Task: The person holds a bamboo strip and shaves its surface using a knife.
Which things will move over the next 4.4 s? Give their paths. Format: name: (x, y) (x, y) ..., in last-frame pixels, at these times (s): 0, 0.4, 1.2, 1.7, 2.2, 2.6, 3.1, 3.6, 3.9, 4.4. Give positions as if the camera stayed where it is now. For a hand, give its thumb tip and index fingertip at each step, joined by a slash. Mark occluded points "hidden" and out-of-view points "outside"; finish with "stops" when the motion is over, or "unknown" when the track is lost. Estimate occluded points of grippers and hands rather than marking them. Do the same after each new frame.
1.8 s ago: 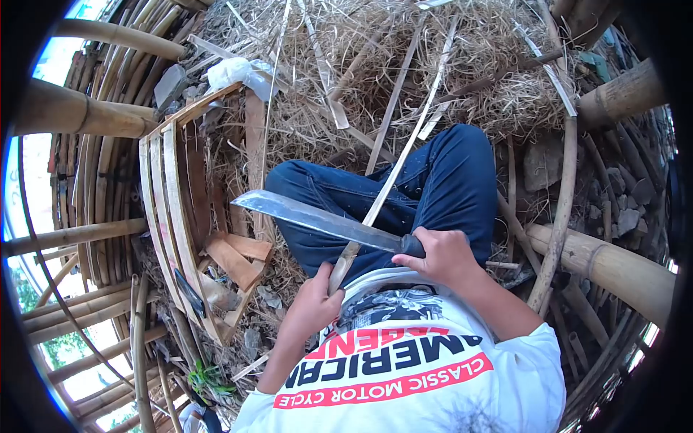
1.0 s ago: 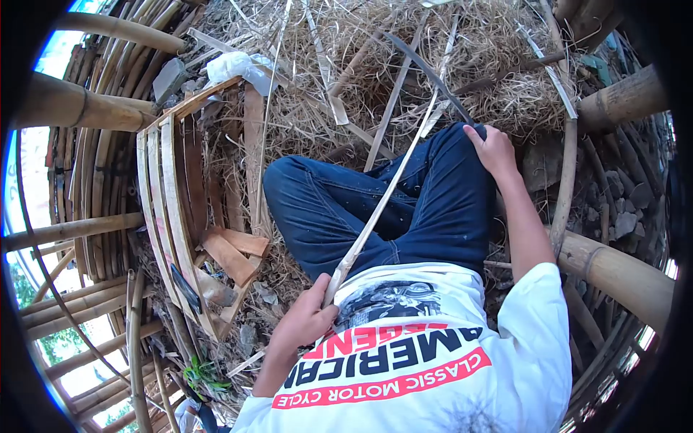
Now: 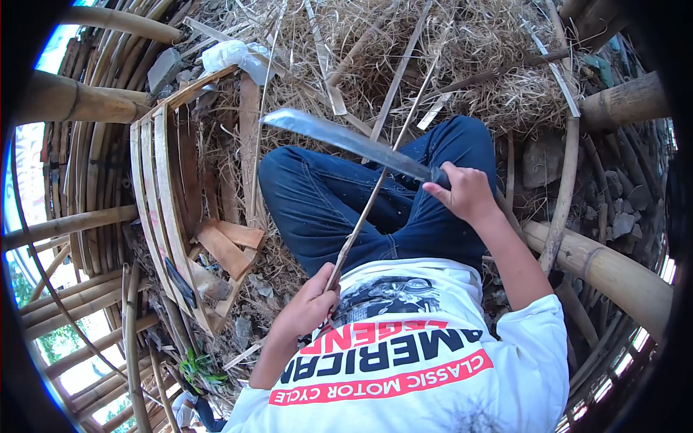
machete with black handle: (366, 148) (441, 75) (349, 184) (365, 152) (413, 122) (333, 220) (416, 97) (342, 185) (332, 221) (421, 93)
right hand: (423, 187)/(448, 178) (474, 120)/(486, 132) (410, 221)/(441, 208) (423, 196)/(451, 187) (441, 189)/(456, 189) (388, 252)/(419, 235) (456, 140)/(479, 144) (404, 236)/(430, 228) (394, 254)/(424, 236) (464, 141)/(484, 146)

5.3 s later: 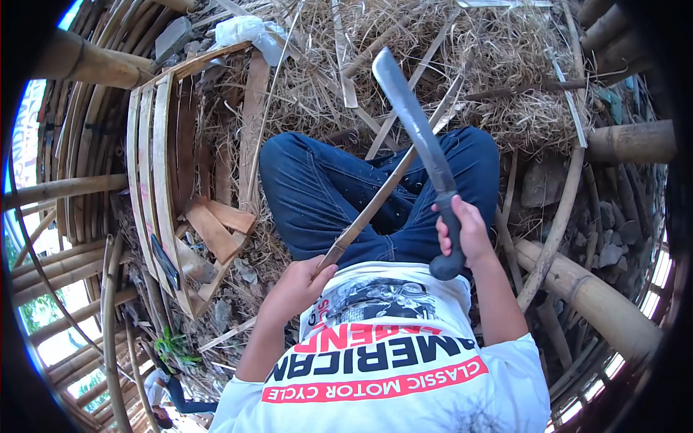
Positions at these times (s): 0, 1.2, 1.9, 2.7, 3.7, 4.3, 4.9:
machete with black handle: (423, 139) (399, 147) (403, 143) (403, 144) (381, 158) (363, 173) (353, 191)
long bamboo strip: (398, 173) (377, 174) (374, 174) (373, 172) (370, 173) (364, 172) (364, 172)
left hand: (334, 266)/(329, 279) (320, 262)/(310, 277) (321, 261)/(311, 273) (323, 266)/(308, 271) (328, 260)/(315, 262) (322, 260)/(310, 261) (321, 261)/(310, 259)
right hand: (454, 193)/(435, 210) (436, 189)/(421, 210) (434, 185)/(418, 205) (434, 184)/(418, 204) (420, 199)/(407, 219) (407, 213)/(396, 234) (402, 223)/(395, 242)

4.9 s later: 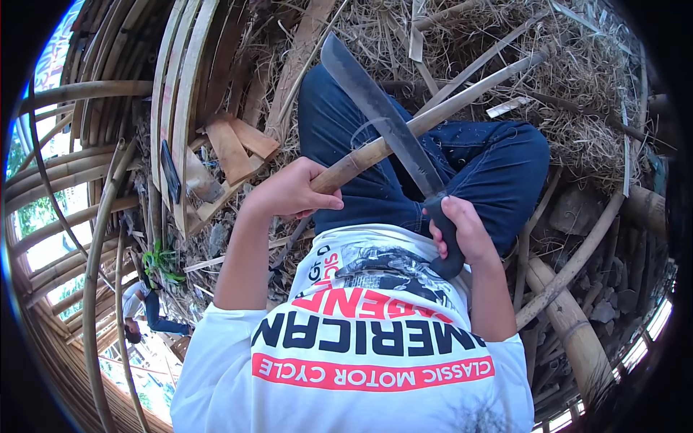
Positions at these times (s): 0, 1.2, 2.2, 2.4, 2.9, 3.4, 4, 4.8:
machete with black handle: (401, 141) (424, 129) (438, 124) (439, 123) (438, 122) (440, 120) (421, 131) (399, 138)
long bamboo strip: (419, 124) (419, 125) (415, 128) (417, 127) (417, 126) (419, 126) (418, 124) (433, 112)
left hand: (343, 207)/(331, 201) (346, 209)/(337, 201) (347, 210)/(336, 201) (347, 208)/(337, 200) (347, 205)/(338, 197) (349, 204)/(340, 196) (346, 202)/(338, 196) (351, 194)/(343, 187)
right hand: (445, 193)/(428, 211) (454, 183)/(433, 202) (465, 178)/(442, 193) (467, 178)/(445, 195) (466, 173)/(444, 191) (466, 173)/(444, 190) (447, 184)/(426, 200) (432, 184)/(415, 208)

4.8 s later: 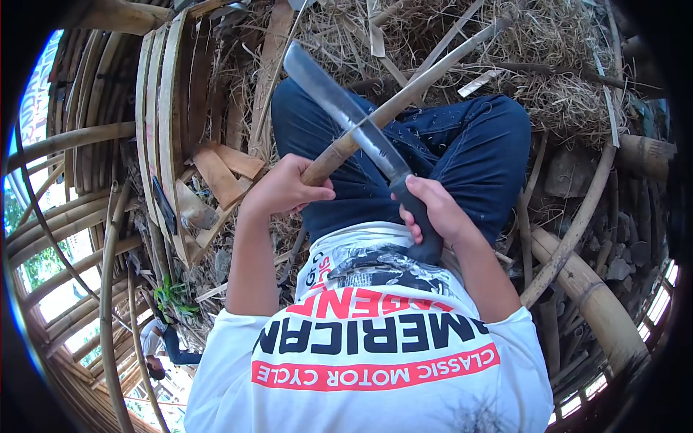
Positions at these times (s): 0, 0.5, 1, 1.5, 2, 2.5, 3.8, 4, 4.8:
machete with black handle: (368, 134) (357, 138) (358, 138) (354, 137) (349, 138) (345, 143) (343, 139) (345, 146) (369, 135)
long bamboo strip: (398, 102) (392, 105) (389, 107) (387, 109) (383, 110) (384, 111) (413, 136) (417, 136) (404, 140)
left hand: (333, 197)/(324, 192) (329, 194)/(322, 190) (329, 193)/(322, 191) (331, 194)/(322, 190) (330, 193)/(320, 189) (329, 197)/(320, 192) (356, 218)/(353, 221) (362, 217)/(357, 220) (352, 221)/(345, 227)
right hand: (408, 173)/(397, 199) (400, 174)/(387, 200) (399, 174)/(385, 201) (401, 170)/(384, 200) (398, 169)/(381, 199) (392, 171)/(380, 200) (406, 223)/(412, 196) (418, 222)/(422, 195) (443, 194)/(446, 174)

